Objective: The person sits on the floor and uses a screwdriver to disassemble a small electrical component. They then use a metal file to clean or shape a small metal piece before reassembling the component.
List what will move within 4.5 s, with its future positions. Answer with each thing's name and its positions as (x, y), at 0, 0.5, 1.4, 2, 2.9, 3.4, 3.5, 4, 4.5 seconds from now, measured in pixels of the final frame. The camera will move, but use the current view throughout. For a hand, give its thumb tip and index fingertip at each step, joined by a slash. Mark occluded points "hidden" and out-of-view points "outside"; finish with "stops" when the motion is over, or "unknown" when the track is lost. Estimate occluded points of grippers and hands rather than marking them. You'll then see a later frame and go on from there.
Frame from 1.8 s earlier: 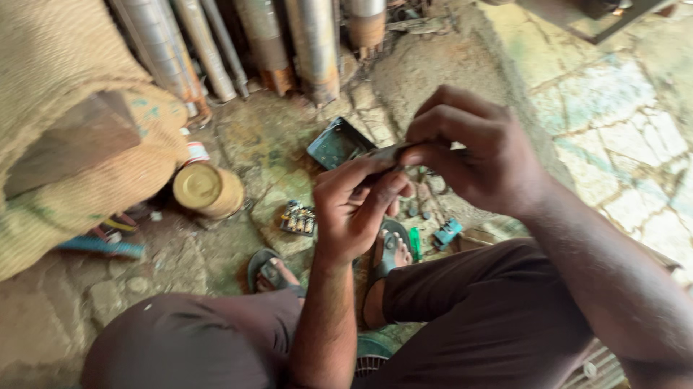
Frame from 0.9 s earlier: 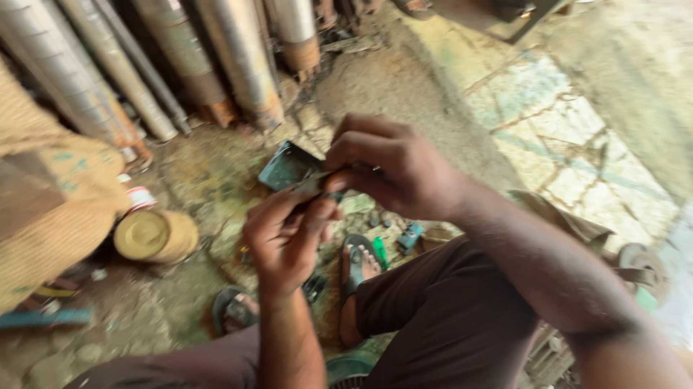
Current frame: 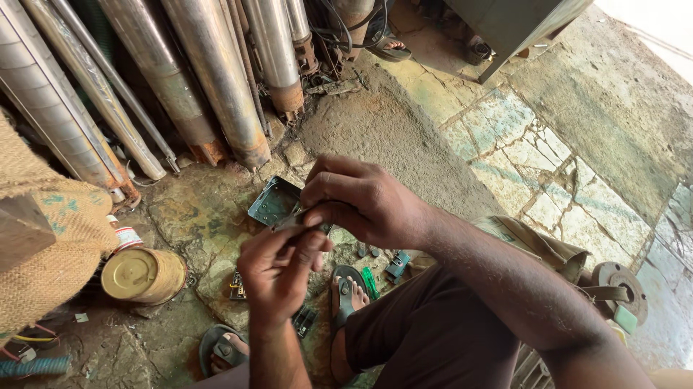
flat dark metal file: (297, 219) (291, 224) (293, 225) (297, 221) (301, 224) (310, 190) (308, 189) (301, 196) (298, 198)
small metal contact piece: hidden hidden (317, 229) (310, 231) (316, 231) (310, 220) (308, 219) (307, 214) hidden
left hand: (313, 236)/(317, 231) (313, 236)/(319, 235) (310, 238)/(317, 231) (307, 240)/(314, 230) (317, 242)/(325, 228) (306, 238)/(306, 216) (305, 236)/(304, 215) (305, 228)/(302, 208) (313, 227)/(317, 215)
right hand: (310, 222)/(309, 206) (310, 221)/(309, 206) (312, 223)/(311, 206) (312, 221)/(312, 208) (309, 221)/(316, 213) (322, 196)/(330, 185) (320, 197)/(330, 188) (313, 206)/(322, 193) (310, 209)/(316, 195)

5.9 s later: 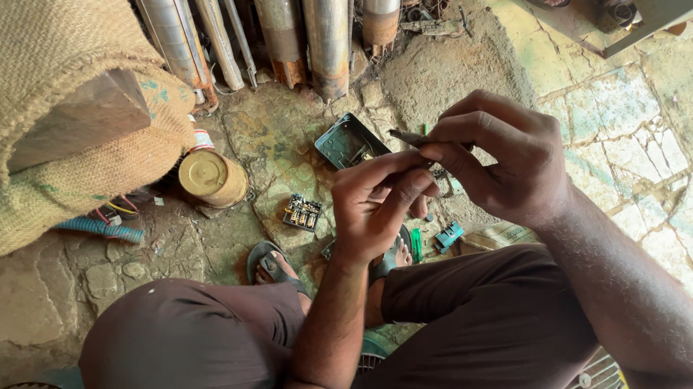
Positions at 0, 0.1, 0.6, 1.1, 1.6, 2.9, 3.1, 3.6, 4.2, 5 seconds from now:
flat dark metal file: (414, 139) (411, 141) (431, 126) (426, 131) (425, 132) (433, 127) (423, 134) (429, 133) (429, 136) (428, 140)
small metal contact piece: (427, 165) (414, 158) (407, 154) (413, 154) (418, 162) (409, 156) (409, 157) (421, 162) (423, 163) (397, 153)
left hand: (414, 173)/(423, 161) (411, 172)/(418, 160) (397, 172)/(399, 149) (414, 170)/(411, 146) (415, 176)/(409, 154) (408, 175)/(402, 153) (409, 175)/(402, 150) (411, 176)/(411, 160) (414, 176)/(413, 158) (390, 174)/(388, 153)
right hand: (425, 147)/(437, 137) (426, 149)/(438, 138) (442, 139)/(458, 134) (438, 145)/(447, 134) (436, 145)/(447, 144) (445, 138)/(455, 137) (438, 148)/(449, 144) (452, 149)/(451, 155) (445, 148)/(449, 151) (452, 151)/(453, 156)

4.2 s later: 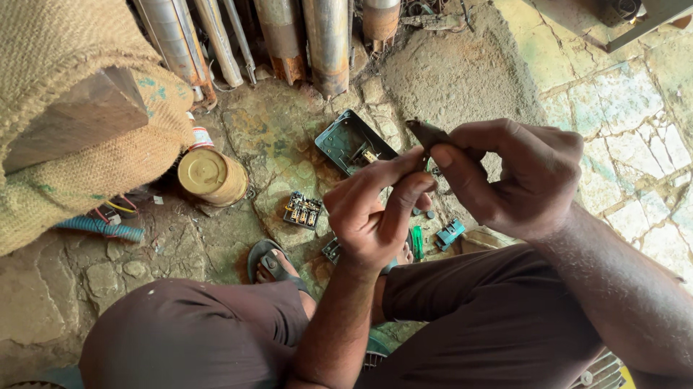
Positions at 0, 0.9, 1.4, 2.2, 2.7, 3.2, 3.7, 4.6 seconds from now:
flat dark metal file: (430, 135) (428, 139) (427, 139) (427, 137) (429, 137) (422, 139) (466, 149) (518, 153)
small metal contact piece: (423, 162) (397, 153) (414, 159) (419, 166) (421, 166) (414, 165) (433, 243) hidden
left hand: (414, 175)/(413, 157) (390, 173)/(388, 153) (411, 173)/(407, 151) (415, 181)/(415, 165) (418, 182)/(416, 162) (413, 181)/(414, 167) (430, 256)/(436, 240) (367, 207)/(369, 209)
right hand: (446, 147)/(449, 150) (453, 150)/(453, 155) (445, 155)/(455, 155) (449, 153)/(450, 157) (448, 151)/(451, 152) (450, 154)/(449, 159) (476, 134)/(485, 138) (485, 129)/(490, 140)

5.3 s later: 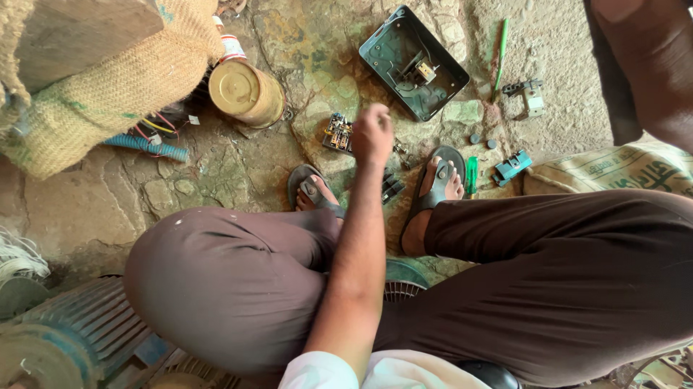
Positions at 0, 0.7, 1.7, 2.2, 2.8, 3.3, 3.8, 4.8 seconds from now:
flat dark metal file: (613, 76) (582, 80) (574, 4) (509, 67) (483, 101) (461, 103) (465, 101) (528, 86)
black contactor block with yellow and blue wires: (340, 134) (343, 134) (421, 73) (335, 150) (361, 133) (357, 137) (376, 152) (377, 147)
left hand: (385, 118)/(385, 116) (365, 147)/(320, 122) (487, 127)/(317, 61) (292, 121)/(372, 69) (292, 121)/(378, 66) (287, 130)/(372, 61) (288, 149)/(389, 77) (297, 146)/(390, 73)
right hand: (564, 42)/(567, 68) (584, 26)/(578, 64) (506, 46)/(490, 8) (459, 127)/(449, 17) (468, 122)/(477, 85) (469, 127)/(485, 101) (474, 84)/(485, 77) (469, 111)/(456, 116)

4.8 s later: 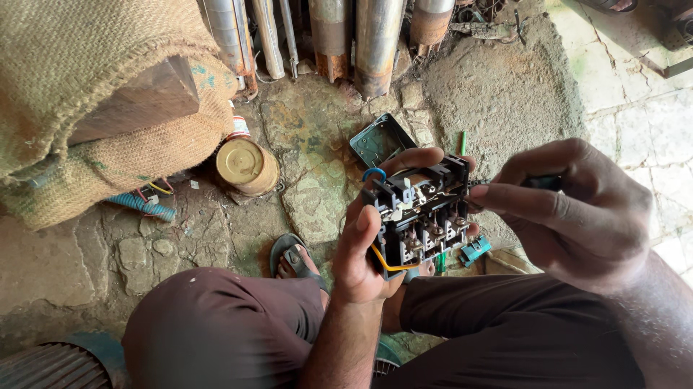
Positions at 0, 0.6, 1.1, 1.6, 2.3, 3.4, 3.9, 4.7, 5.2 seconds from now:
flat dark metal file: (539, 183) (537, 196) (549, 206) (553, 206) (558, 205) hidden (550, 214) (550, 168) (486, 202)
black contactor block with yellow and blue wires: (420, 216) (435, 222) (438, 232) (439, 226) (444, 231) (441, 235) (438, 229) (407, 219) (416, 225)
left hand: (363, 211)/(431, 159) (398, 242)/(448, 172) (403, 261)/(455, 177) (408, 257)/(453, 180) (411, 269)/(458, 186) (404, 255)/(453, 186) (399, 256)/(447, 186) (331, 191)/(413, 166) (353, 245)/(420, 177)
right hand: (491, 194)/(484, 198) (483, 187)/(481, 192) (491, 201)/(490, 207) (483, 199)/(484, 196) (485, 206)/(481, 201) (500, 208)/(495, 216) (495, 205)/(484, 203) (540, 173)/(551, 154) (511, 191)/(504, 202)

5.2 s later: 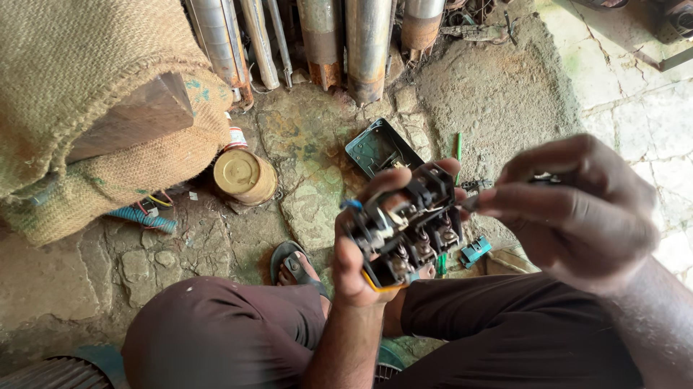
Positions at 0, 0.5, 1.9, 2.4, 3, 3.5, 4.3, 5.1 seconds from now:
flat dark metal file: (472, 202) hidden hidden (515, 241) (506, 271) (600, 230) (574, 299) (587, 291)
black contactor block with yellow and blue wires: (403, 227) (425, 240) (412, 227) (403, 219) (401, 218) (408, 225) (429, 229) (436, 233)
left hand: (342, 249)/(406, 180) (384, 307)/(428, 201) (367, 267)/(418, 184) (358, 259)/(409, 178) (357, 252)/(405, 174) (365, 261)/(416, 179) (407, 282)/(438, 188) (405, 281)/(446, 189)
right hand: (496, 190)/(490, 201) (474, 218)/(475, 227) (465, 209)/(472, 188) (484, 196)/(496, 186) (506, 210)/(504, 182) (477, 208)/(491, 202) (471, 220)/(477, 207) (471, 234)/(472, 217)

